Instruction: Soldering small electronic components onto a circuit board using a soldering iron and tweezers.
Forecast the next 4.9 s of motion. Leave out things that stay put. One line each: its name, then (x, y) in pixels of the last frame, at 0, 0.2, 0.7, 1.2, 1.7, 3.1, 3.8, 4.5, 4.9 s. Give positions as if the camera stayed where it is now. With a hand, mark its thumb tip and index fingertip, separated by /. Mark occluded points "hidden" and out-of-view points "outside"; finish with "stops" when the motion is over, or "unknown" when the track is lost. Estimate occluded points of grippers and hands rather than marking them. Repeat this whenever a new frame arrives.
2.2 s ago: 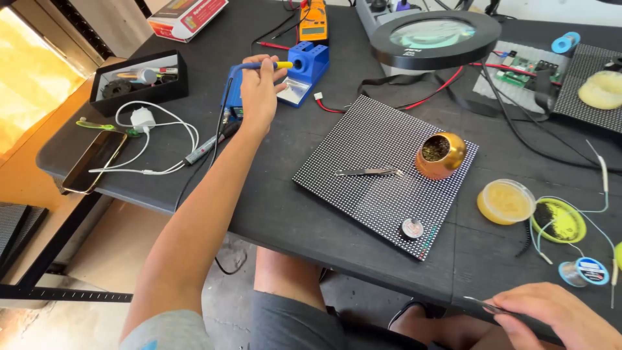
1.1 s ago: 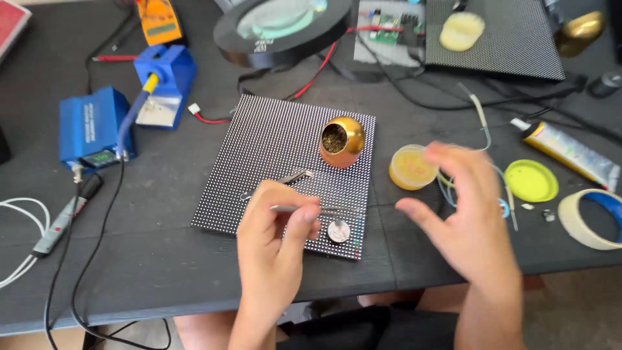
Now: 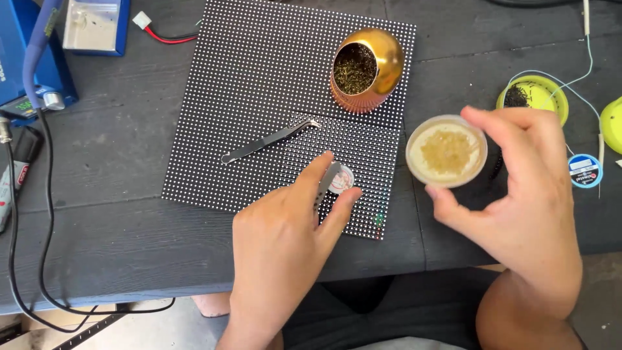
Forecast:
silver curved tweezers: (322, 191) (293, 210) (409, 209) (407, 193) (407, 194) (404, 198) (379, 262) (369, 253) (365, 244)
clear tub of yellow flux paste: (446, 152) (449, 173) (435, 190) (437, 190) (436, 188) (439, 188) (461, 153) (444, 149) (444, 149)
left hand: (353, 191)/(326, 158) (310, 201)/(321, 170) (406, 229)/(404, 228) (408, 216)/(406, 214) (406, 220)/(404, 214) (406, 223)/(401, 218) (382, 285)/(376, 267) (374, 265)/(372, 256) (367, 259)/(368, 247)
right hand: (435, 180)/(468, 113) (427, 205)/(478, 136) (420, 209)/(462, 157) (420, 203)/(465, 158) (419, 210)/(462, 156) (419, 204)/(463, 156) (435, 171)/(473, 115) (480, 229)/(490, 211) (396, 266)/(441, 270)

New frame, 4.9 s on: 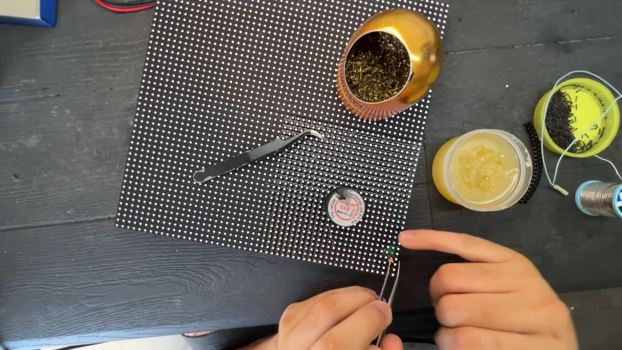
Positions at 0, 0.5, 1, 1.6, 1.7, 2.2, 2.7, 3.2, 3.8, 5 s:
silver curved tweezers: (384, 305) (382, 305) (379, 308) (375, 306) (370, 294) (411, 302) (419, 298) (420, 298) (377, 308) (383, 293)
clear tub of yellow flux paste: (483, 169) (483, 169) (483, 169) (483, 169) (483, 169) (496, 205) (467, 233) (466, 234) (491, 188) (473, 174)
left hand: (389, 333)/(386, 305) (390, 330)/(379, 303) (384, 341)/(380, 309) (379, 336)/(366, 330) (388, 323)/(365, 316) (409, 331)/(409, 342) (414, 325)/(418, 331) (414, 330)/(421, 331) outside/(369, 338) (382, 311)/(392, 316)
right hand: (424, 335)/(481, 340) (430, 339)/(473, 345) (425, 334)/(465, 341) (474, 201)/(550, 129) (431, 202)/(511, 117) (432, 231)/(543, 172) (429, 248)/(505, 236) (427, 243)/(501, 233) (429, 207)/(535, 151) (433, 337)/(454, 337)

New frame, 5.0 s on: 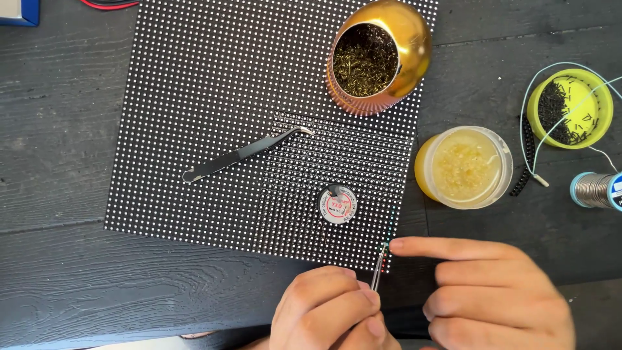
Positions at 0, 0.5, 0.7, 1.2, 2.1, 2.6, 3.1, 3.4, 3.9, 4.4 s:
silver curved tweezers: (373, 292) (372, 293) (363, 302) (355, 310) (370, 298) (369, 297) (369, 298) (373, 312) (359, 316) (374, 311)
left hand: (371, 310)/(382, 315) (377, 316)/(379, 317) (359, 324)/(365, 325) (357, 326)/(355, 338) (376, 315)/(376, 320) (375, 313)/(376, 319) (377, 320)/(374, 322) (382, 336)/(372, 335) (356, 343)/(340, 342) outside/(351, 334)
right hand: (424, 335)/(446, 334) (419, 325)/(447, 330) (420, 320)/(450, 331) (422, 327)/(447, 336) (427, 321)/(453, 339) (428, 327)/(448, 336) (422, 324)/(450, 336) (425, 306)/(440, 270) (401, 288)/(396, 271) (429, 272)/(405, 255)

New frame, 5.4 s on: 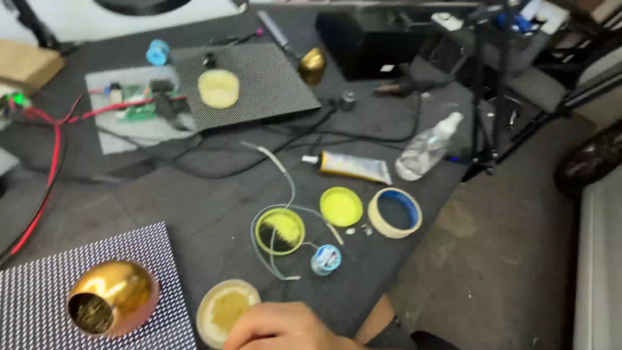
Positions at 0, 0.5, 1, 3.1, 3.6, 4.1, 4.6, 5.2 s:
right hand: outside (263, 315)/(278, 326) outside/(244, 342) outside outside outside outside outside

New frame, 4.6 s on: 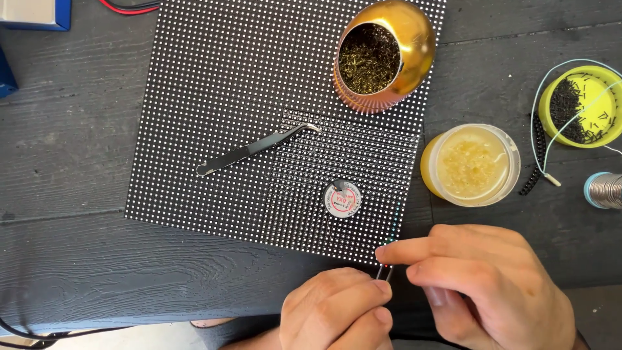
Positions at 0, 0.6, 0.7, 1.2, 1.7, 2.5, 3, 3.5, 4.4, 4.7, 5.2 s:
silver curved tweezers: (382, 280) (371, 285) (372, 289) (372, 283) (371, 280) (371, 282) (377, 274) (379, 273) (384, 280) stops
left hand: (380, 311)/(383, 311) (367, 312)/(373, 316) (371, 316)/(372, 322) (365, 311)/(371, 313) (362, 299)/(369, 310) (362, 302)/(368, 315) (372, 300)/(373, 304) (372, 300)/(374, 308) (378, 315)/(376, 311) (378, 311)/(378, 316) (374, 304)/(378, 311)
right hand: (429, 279)/(415, 271) (432, 282)/(410, 275) (435, 280)/(414, 275) (470, 266)/(442, 252) (459, 263)/(435, 252) (455, 259)/(435, 251) (456, 257)/(437, 251) (492, 265)/(470, 243) (442, 204)/(499, 135) (444, 189)/(496, 128) (443, 192)/(512, 133)

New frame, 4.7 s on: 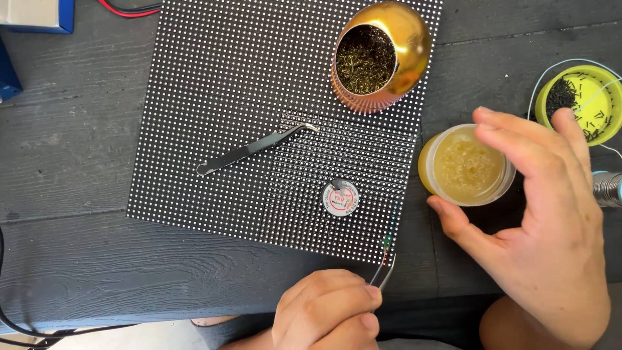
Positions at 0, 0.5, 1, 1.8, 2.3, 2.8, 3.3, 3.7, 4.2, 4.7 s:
silver curved tweezers: (375, 286) (376, 282) (375, 299) (393, 298) (395, 309) (399, 300) (404, 288) (379, 304) outside outside
clear tub of yellow flux paste: (467, 164) (473, 175) (466, 195) (464, 204) (461, 211) (471, 210) (475, 209) (491, 169) (500, 150) (500, 150)
left hand: (369, 313)/(369, 318) (365, 307)/(369, 313) (365, 333)/(362, 329) outside/(369, 326) outside/(367, 332) outside/(374, 342) outside/(396, 338) outside/(358, 341) outside outside
right hand: (436, 193)/(485, 134) (434, 196)/(500, 139) (427, 224)/(495, 154) (435, 236)/(492, 179) (437, 245)/(489, 186) (449, 247)/(506, 185) (449, 244)/(512, 185) (470, 203)/(520, 136) (427, 292)/(449, 269) (420, 349)/(421, 336)

